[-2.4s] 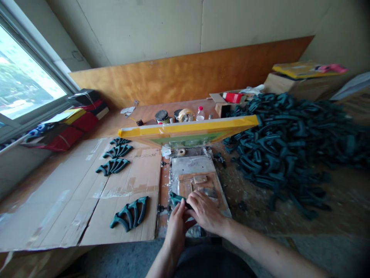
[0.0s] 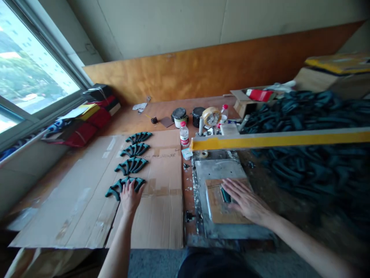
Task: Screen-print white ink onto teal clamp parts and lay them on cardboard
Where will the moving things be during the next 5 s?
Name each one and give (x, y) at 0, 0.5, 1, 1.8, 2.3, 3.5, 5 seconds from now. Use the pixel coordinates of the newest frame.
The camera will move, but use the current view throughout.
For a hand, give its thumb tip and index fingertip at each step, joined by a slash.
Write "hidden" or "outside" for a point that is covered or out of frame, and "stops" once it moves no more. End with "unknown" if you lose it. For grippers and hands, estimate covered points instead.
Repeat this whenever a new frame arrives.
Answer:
yellow-edged screen printing frame: (266, 141) (258, 158) (225, 199) (225, 198) (235, 136) (213, 137) (225, 199)
small ink squeegee: (229, 130) (229, 130) (230, 176) (230, 174) hidden hidden (241, 209)
teal clamp part: (229, 195) (238, 197) hidden hidden (236, 196) hidden (170, 215)
left hand: (143, 185)/(136, 179) (184, 162)/(197, 163) (199, 204)/(189, 193) (200, 204)/(191, 194) (184, 150)/(194, 151) unknown
right hand: (230, 205)/(222, 187) (262, 191)/(253, 189) (230, 179)/(227, 175) (231, 185)/(222, 176) (244, 185)/(249, 186) (268, 176)/(263, 171) (245, 207)/(239, 210)

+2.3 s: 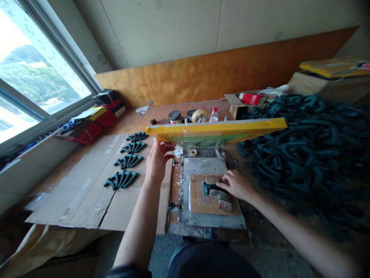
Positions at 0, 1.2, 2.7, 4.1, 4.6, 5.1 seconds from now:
yellow-edged screen printing frame: (210, 134) (196, 135) (204, 191) (209, 134) (209, 134) (207, 189)
small ink squeegee: hidden hidden (214, 198) hidden hidden (208, 154)
teal clamp part: (213, 188) hidden (152, 199) stops
teal clamp part: hidden (241, 168) hidden hidden hidden (147, 200)
teal clamp part: hidden hidden hidden (293, 165) (224, 180) hidden
right hand: (220, 178)/(226, 179) (242, 171)/(240, 167) (215, 195)/(211, 198) (284, 166)/(291, 164) (235, 182)/(225, 177) (233, 178)/(225, 173)

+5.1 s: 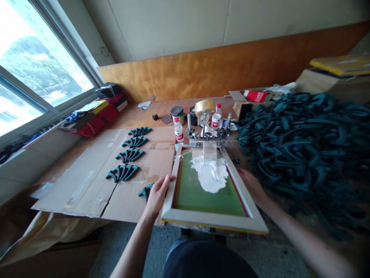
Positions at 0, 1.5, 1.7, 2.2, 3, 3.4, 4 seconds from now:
yellow-edged screen printing frame: (208, 184) (217, 154) (214, 128) (214, 128) (217, 131) (205, 184) (204, 183)
small ink squeegee: (210, 151) (210, 151) (210, 151) (210, 151) (210, 151) (210, 151) (210, 185)
teal clamp part: hidden (213, 184) (213, 183) (141, 198) stops
teal clamp part: hidden hidden hidden (268, 162) (212, 183) hidden hidden
left hand: (170, 176)/(175, 175) (159, 144)/(171, 147) (167, 146)/(174, 146) (148, 195)/(152, 203) (156, 133)/(173, 142) (177, 188)/(174, 180) (177, 188)/(175, 181)
right hand: (234, 175)/(226, 169) (232, 156)/(233, 155) (219, 182)/(223, 184) (266, 167)/(257, 165) (219, 188)/(209, 184) (221, 162)/(221, 152) (216, 185)/(212, 188)

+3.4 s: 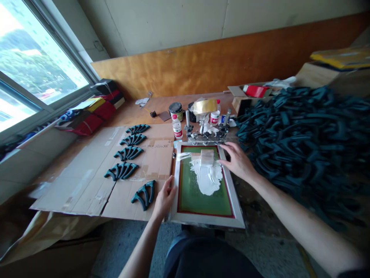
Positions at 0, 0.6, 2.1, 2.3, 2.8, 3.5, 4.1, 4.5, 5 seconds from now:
yellow-edged screen printing frame: (203, 181) (203, 181) (223, 125) (223, 125) (223, 125) (212, 168) (204, 182) (204, 183) (210, 172)
small ink squeegee: (207, 158) (209, 182) hidden hidden hidden (207, 137) (209, 183) (212, 189) (208, 143)
teal clamp part: hidden hidden (260, 159) (262, 158) (211, 177) hidden hidden hidden hidden
left hand: (176, 186)/(173, 178) (176, 186)/(174, 179) (135, 202)/(141, 206) (135, 201)/(139, 211) (158, 142)/(162, 146) (162, 157)/(170, 160) (176, 186)/(174, 180) (177, 185)/(174, 180) (161, 160)/(171, 161)
right hand: (220, 159)/(220, 149) (215, 182)/(211, 185) (255, 158)/(259, 160) (259, 159)/(262, 155) (217, 185)/(210, 183) (219, 185)/(213, 183) (216, 181)/(212, 185) (219, 185)/(210, 186) (225, 143)/(225, 139)

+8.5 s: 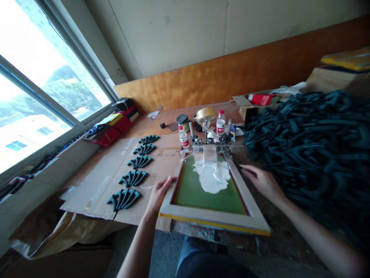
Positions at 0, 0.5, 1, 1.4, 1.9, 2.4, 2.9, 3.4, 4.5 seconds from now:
yellow-edged screen printing frame: (210, 187) (210, 192) (210, 192) (209, 192) (218, 145) (213, 135) (213, 135) (214, 176) (211, 193)
small ink squeegee: (210, 154) (212, 170) (216, 196) (211, 186) (203, 135) (203, 135) (203, 135) (203, 135) (206, 171)
teal clamp part: hidden hidden hidden hidden (216, 189) (192, 195) (164, 191) hidden (161, 187)
left hand: (172, 176)/(177, 176) (182, 193)/(181, 186) (182, 193)/(181, 186) (182, 192)/(181, 186) (160, 148)/(171, 150) (190, 190)/(197, 198) (168, 178)/(166, 183) (164, 164)/(174, 168) (181, 191)/(178, 183)
right hand: (242, 171)/(238, 166) (215, 174)/(214, 172) (221, 197)/(218, 200) (214, 190)/(209, 187) (226, 173)/(231, 174) (217, 189)/(217, 191) (245, 177)/(241, 169) (231, 186)/(225, 182) (210, 178)/(204, 169)

